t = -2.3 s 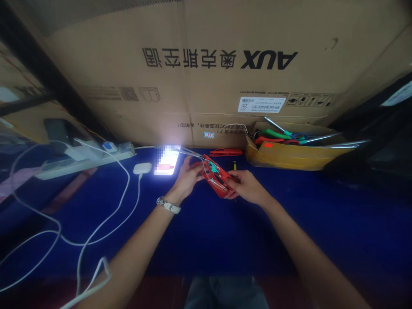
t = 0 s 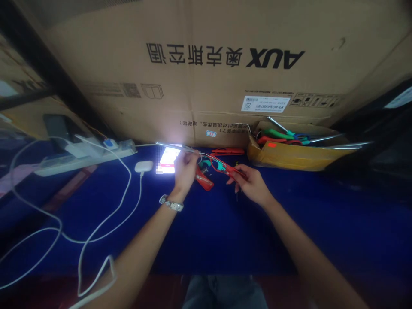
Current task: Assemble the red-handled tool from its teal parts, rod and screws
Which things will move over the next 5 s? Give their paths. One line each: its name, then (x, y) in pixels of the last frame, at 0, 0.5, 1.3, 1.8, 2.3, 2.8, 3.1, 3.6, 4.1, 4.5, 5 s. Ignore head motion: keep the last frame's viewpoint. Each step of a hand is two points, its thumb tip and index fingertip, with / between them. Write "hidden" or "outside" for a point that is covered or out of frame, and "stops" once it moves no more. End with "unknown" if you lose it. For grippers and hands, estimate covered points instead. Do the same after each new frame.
red handle shell with trigger opening: (230, 171) (232, 172) (230, 173) (231, 171) (230, 171) (228, 173) (226, 174) (223, 176) stops
metal rod with wires: (176, 147) (176, 148) (174, 145) (178, 151) (183, 151) (174, 153) stops
teal trigger piece: (221, 167) (221, 169) (219, 170) (219, 166) (220, 164) (218, 167) (217, 167) (217, 173) stops
left hand: (198, 151)/(197, 152) (201, 149)/(195, 151) (199, 146)/(194, 151) (193, 144)/(195, 152) (208, 156)/(201, 153) (201, 149)/(200, 153) (198, 147)/(199, 158) stops
right hand: (229, 171)/(230, 175) (229, 173)/(230, 177) (227, 172)/(229, 178) (231, 171)/(230, 173) (229, 171)/(230, 172) (226, 173)/(228, 175) (225, 175)/(228, 175) (218, 181)/(221, 188) (218, 180)/(222, 187) (220, 186)/(226, 190) (220, 186)/(224, 191)

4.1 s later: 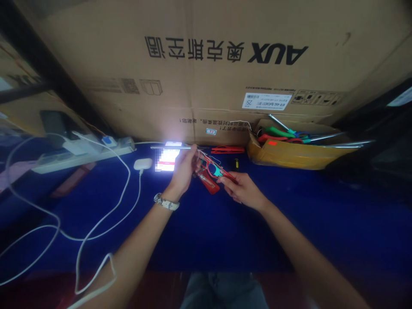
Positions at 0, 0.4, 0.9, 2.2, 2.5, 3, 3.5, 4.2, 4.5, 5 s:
metal rod with wires: (173, 148) (173, 149) (173, 148) (176, 149) (177, 149) (177, 149) (185, 164) (180, 167) (180, 168) (184, 168)
teal trigger piece: (217, 172) (216, 172) (215, 174) (218, 172) (218, 172) (218, 173) (222, 169) (214, 164) stops
left hand: (199, 144)/(198, 157) (198, 143)/(198, 157) (198, 144)/(198, 157) (200, 145)/(200, 159) (200, 145)/(200, 158) (202, 146)/(201, 159) (221, 168)/(218, 164) (220, 169)/(214, 171) (217, 169)/(213, 171) (220, 173)/(219, 172)
right hand: (218, 178)/(222, 185) (220, 184)/(225, 188) (220, 184)/(224, 189) (219, 176)/(224, 183) (218, 179)/(223, 184) (218, 181)/(225, 185) (221, 176)/(225, 179) (226, 177)/(223, 176) (227, 177)/(224, 174) (225, 175)/(224, 173)

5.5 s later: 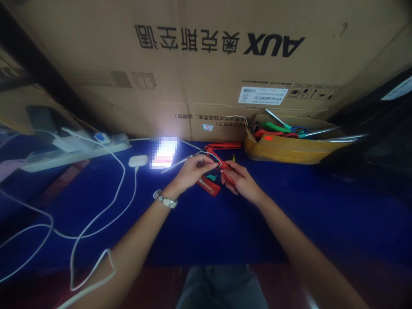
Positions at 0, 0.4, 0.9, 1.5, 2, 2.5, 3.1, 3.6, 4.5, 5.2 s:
red handle shell with trigger opening: (225, 170) (226, 167) (228, 165) (219, 174) hidden hidden hidden (224, 179) stops
metal rod with wires: (177, 165) (170, 162) (172, 159) (176, 159) (176, 156) (181, 152) (189, 142) (177, 130) (187, 133) (182, 138)
left hand: (218, 164)/(214, 165) (211, 156)/(206, 159) (203, 144)/(205, 156) (204, 144)/(208, 158) (198, 141)/(208, 151) (197, 137)/(211, 148) (203, 140)/(216, 150) (205, 135)/(197, 151) (214, 138)/(202, 148) (200, 142)/(199, 147)
right hand: (222, 169)/(219, 169) (225, 169)/(224, 168) (226, 172)/(223, 164) (219, 180)/(217, 165) (204, 176)/(205, 176) (202, 172)/(207, 165) (199, 177)/(200, 174) (229, 154)/(227, 154) (228, 146)/(226, 145) (224, 149)/(223, 150)

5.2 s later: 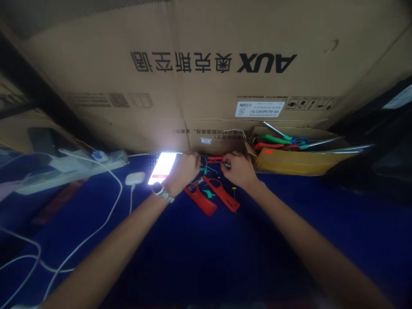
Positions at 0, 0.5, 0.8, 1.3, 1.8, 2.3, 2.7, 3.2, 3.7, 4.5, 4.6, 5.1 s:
red handle shell with trigger opening: (223, 194) (223, 194) (223, 194) (223, 194) (223, 194) (223, 194) (223, 194) (223, 194) (223, 194) (220, 191) (220, 190) (219, 183)
red handle shell with label: (202, 200) (202, 200) (202, 200) (202, 200) (202, 200) (202, 200) (202, 200) (202, 200) (202, 200) (206, 209) (207, 210) (207, 201)
metal rod with wires: (180, 154) (195, 162) (198, 162) (196, 162) (193, 161) (191, 160) (191, 160) (184, 158) (189, 161) stops
left hand: (199, 157)/(198, 161) (189, 152)/(193, 154) (192, 152)/(195, 154) (198, 154)/(198, 154) (199, 156)/(201, 155) (205, 190)/(206, 188) (207, 193)/(208, 187) (203, 194)/(204, 190) (204, 194)/(204, 189) (201, 190)/(202, 184) (196, 193)/(203, 184) (195, 197)/(203, 193)
right hand: (224, 163)/(223, 163) (208, 167)/(208, 167) (215, 161)/(214, 162) (222, 159)/(222, 160) (225, 162)/(223, 163) (227, 184)/(228, 185) (217, 178)/(215, 175) (191, 159)/(192, 156) (200, 162)/(202, 158) (220, 196)/(221, 189) (220, 195)/(221, 187) (219, 185)/(222, 178)

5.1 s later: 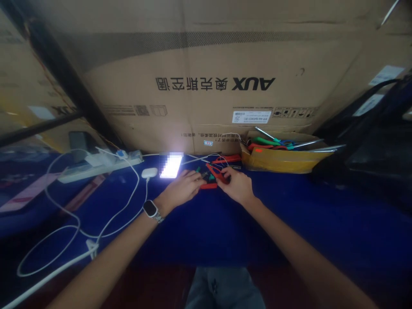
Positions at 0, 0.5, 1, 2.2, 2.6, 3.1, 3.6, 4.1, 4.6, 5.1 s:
red handle shell with trigger opening: (218, 174) (213, 153) (213, 153) (223, 152) stops
red handle shell with label: (207, 185) (205, 183) (203, 162) (219, 159) stops
metal rod with wires: (193, 160) (193, 160) (193, 160) (193, 160) (193, 160) (193, 160) (206, 162) stops
black and yellow screwdriver: (229, 172) (229, 172) (229, 172) (232, 175) (234, 177) (221, 189) stops
left hand: (198, 187)/(205, 185) (201, 188)/(204, 185) (200, 168)/(204, 162) (205, 175)/(207, 173) (202, 176)/(207, 175) (204, 169)/(207, 168) (206, 151)/(208, 152) (203, 162)/(205, 159) (200, 155)/(203, 154) (197, 158)/(202, 159)
right hand: (218, 178)/(221, 173) (215, 158)/(215, 154) (220, 157)/(217, 154) (230, 178)/(233, 172) (233, 175)/(235, 171) (225, 176)/(226, 174) (224, 164)/(224, 164) (228, 170)/(227, 169) (229, 176)/(226, 174) (228, 176)/(224, 173)

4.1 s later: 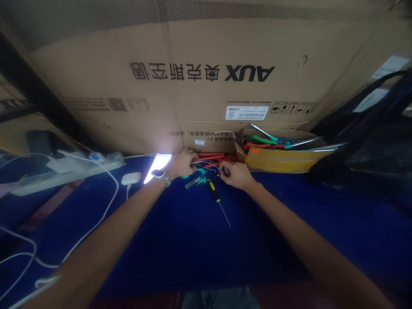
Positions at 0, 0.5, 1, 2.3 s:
left hand: (194, 165)/(197, 161) (191, 156)/(194, 156) (187, 160)/(193, 161) (192, 162)/(198, 161)

